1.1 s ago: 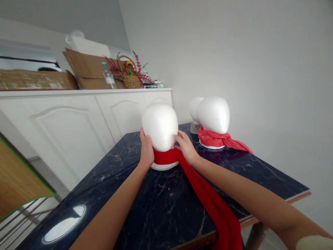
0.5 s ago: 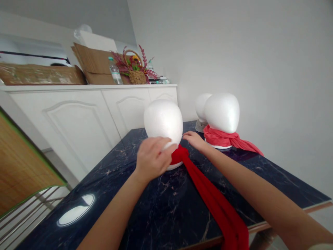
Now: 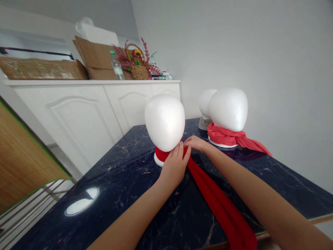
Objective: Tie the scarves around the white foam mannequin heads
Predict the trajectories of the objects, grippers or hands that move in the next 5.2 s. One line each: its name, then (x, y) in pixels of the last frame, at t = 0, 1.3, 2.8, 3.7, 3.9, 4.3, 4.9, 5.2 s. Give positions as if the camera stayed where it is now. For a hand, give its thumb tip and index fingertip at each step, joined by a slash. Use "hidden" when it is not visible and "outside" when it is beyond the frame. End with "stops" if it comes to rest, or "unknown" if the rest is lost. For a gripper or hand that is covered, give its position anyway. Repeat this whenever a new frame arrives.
white foam mannequin head: (165, 126) (165, 126) (165, 126) (165, 126) (165, 126) (165, 127) (110, 110) (115, 118)
dark red scarf: (191, 164) (172, 171) (158, 166) (191, 147) (193, 148) (176, 143) stops
left hand: (184, 160)/(189, 147) (161, 170)/(162, 169) (145, 173)/(153, 166) (123, 166)/(137, 158) (137, 165)/(145, 147) (174, 149)/(162, 134) (127, 129)/(120, 124) (127, 132)/(122, 129)
right hand: (182, 147)/(183, 148) (184, 140)/(181, 141) (180, 161)/(176, 153) (216, 148)/(212, 153) (216, 147)/(208, 149) (178, 142)/(171, 138) (155, 158)/(154, 151) (172, 172)/(168, 168)

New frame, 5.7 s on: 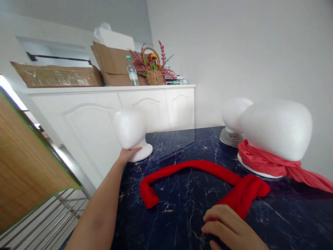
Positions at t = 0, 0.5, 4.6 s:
left hand: (142, 147)/(136, 143) (134, 158)/(127, 153) (273, 178)/(272, 177)
right hand: (215, 236)/(202, 235) (218, 243)/(202, 245) outside

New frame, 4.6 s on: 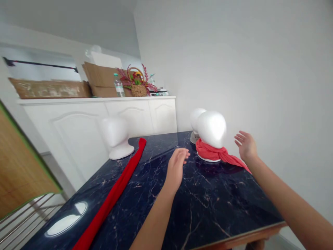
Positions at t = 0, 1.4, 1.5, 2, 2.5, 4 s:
white foam mannequin head: (211, 133) (163, 145) (162, 145) (162, 145) (162, 145) (166, 143)
coral pink scarf: (216, 154) (168, 175) (167, 175) (179, 182) (173, 179) (185, 163)
left hand: (183, 153)/(188, 154) (150, 160)/(147, 152) (150, 162)/(145, 154) (168, 177)/(175, 167) (163, 178)/(164, 178) (170, 164)/(158, 153)
right hand: (241, 134)/(238, 133) (180, 148)/(179, 146) (181, 148)/(180, 147) (172, 161)/(176, 165) (175, 164)/(176, 163) (177, 160)/(175, 160)

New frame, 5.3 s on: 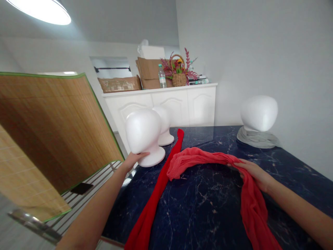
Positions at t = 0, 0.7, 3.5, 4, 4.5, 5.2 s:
white foam mannequin head: (259, 117) (259, 117) (259, 117) (259, 117) (257, 115) (238, 113)
coral pink scarf: (221, 158) (221, 159) (170, 167) stops
gray scarf: (258, 139) (258, 139) (258, 139) (258, 139) (251, 138) (236, 145)
right hand: (232, 165)/(229, 160) (231, 166)/(229, 161) (206, 144)/(203, 145) (283, 126)/(278, 129) (281, 117)/(271, 119) (261, 113)/(250, 114)

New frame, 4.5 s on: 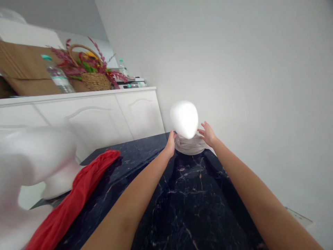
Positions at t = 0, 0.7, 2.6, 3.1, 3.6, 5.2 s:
white foam mannequin head: (185, 124) (145, 133) (126, 172) (126, 172) (126, 172) hidden
gray scarf: (190, 145) (156, 177) (168, 211) outside (139, 226) (166, 208)
left hand: (171, 130)/(178, 129) (119, 147)/(136, 141) outside outside outside unknown
right hand: (204, 123)/(199, 124) (164, 131)/(161, 130) (148, 184)/(148, 186) (154, 170)/(152, 168) (164, 164)/(164, 166) (166, 200)/(166, 202)

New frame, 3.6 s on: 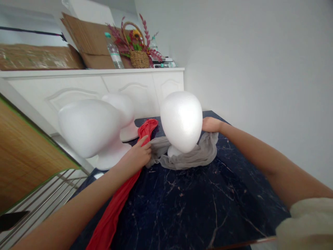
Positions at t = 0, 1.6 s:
gray scarf: (185, 159) (198, 156)
right hand: (201, 127)/(199, 129) (203, 147)/(202, 149)

